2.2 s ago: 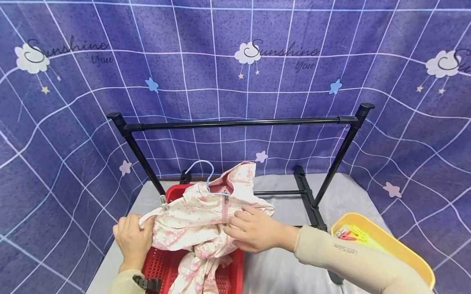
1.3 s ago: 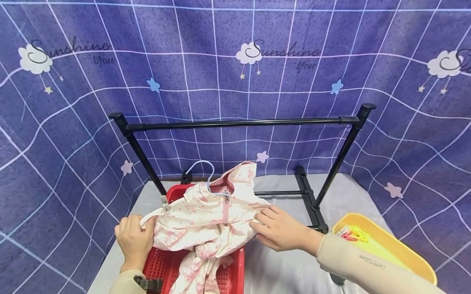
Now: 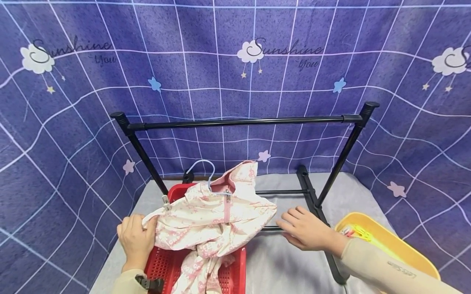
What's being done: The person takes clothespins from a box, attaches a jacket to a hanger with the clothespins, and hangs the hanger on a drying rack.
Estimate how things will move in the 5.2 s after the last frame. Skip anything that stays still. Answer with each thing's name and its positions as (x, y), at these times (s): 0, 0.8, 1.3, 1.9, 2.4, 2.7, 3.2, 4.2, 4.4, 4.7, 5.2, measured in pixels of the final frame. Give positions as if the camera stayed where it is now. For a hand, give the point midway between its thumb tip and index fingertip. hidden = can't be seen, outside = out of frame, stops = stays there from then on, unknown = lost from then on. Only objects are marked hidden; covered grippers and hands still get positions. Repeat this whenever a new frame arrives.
right hand: (275, 228) (284, 231) (291, 230) (302, 224) (309, 220) (315, 219) (324, 218) (341, 228) (341, 228) (343, 230) (347, 235)

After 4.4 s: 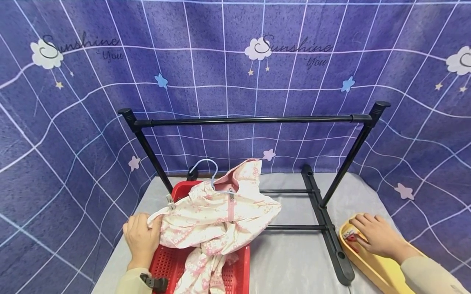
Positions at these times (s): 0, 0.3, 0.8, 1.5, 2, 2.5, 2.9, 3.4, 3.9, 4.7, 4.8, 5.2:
right hand: (346, 230) (349, 232) (352, 236) (354, 239) (352, 239) (354, 239) (353, 239) (353, 239) (354, 239) (356, 241) stops

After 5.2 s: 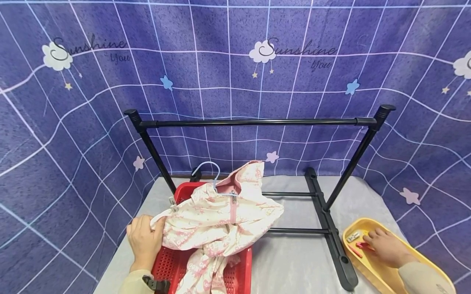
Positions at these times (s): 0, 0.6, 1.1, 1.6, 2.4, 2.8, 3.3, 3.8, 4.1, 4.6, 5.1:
pink clothespin: (363, 245) (366, 244) (366, 242) (368, 238) (368, 229) (365, 225) (360, 219) (356, 216) (352, 214) (349, 209) (346, 205)
right hand: (362, 249) (364, 249) (365, 247) (365, 244) (366, 233) (363, 229) (357, 222) (355, 221) (349, 218) (347, 213) (345, 209)

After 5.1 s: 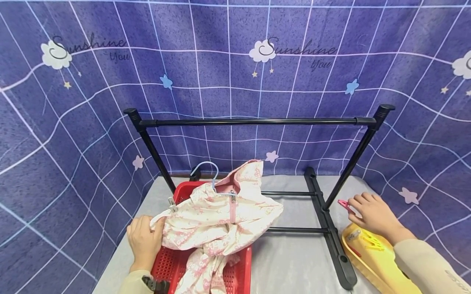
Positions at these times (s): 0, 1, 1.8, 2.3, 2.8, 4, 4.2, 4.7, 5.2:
pink clothespin: (345, 205) (333, 203) (325, 202) (320, 200) (316, 198) (309, 197) (308, 196) (306, 195) (302, 195)
right hand: (344, 209) (333, 207) (325, 206) (320, 205) (318, 203) (309, 199) (309, 198) (307, 197) (304, 196)

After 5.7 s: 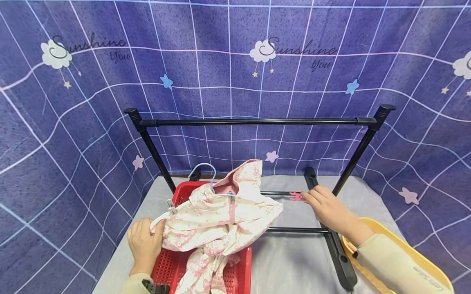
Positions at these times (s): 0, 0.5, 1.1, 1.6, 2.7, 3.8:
pink clothespin: (297, 196) (287, 197) (280, 199) (275, 199) (268, 199) (262, 199)
right hand: (301, 197) (294, 197) (285, 198) (281, 197) (275, 199) (268, 199)

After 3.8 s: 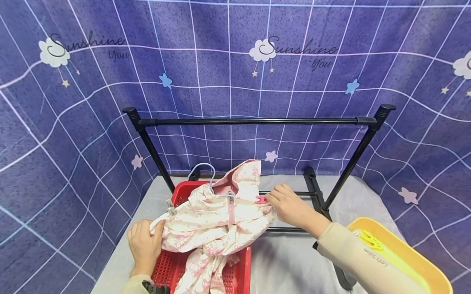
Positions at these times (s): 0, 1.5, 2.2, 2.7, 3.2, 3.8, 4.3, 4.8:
right hand: (267, 199) (260, 203) (259, 203) (260, 201) (267, 202) (267, 203) stops

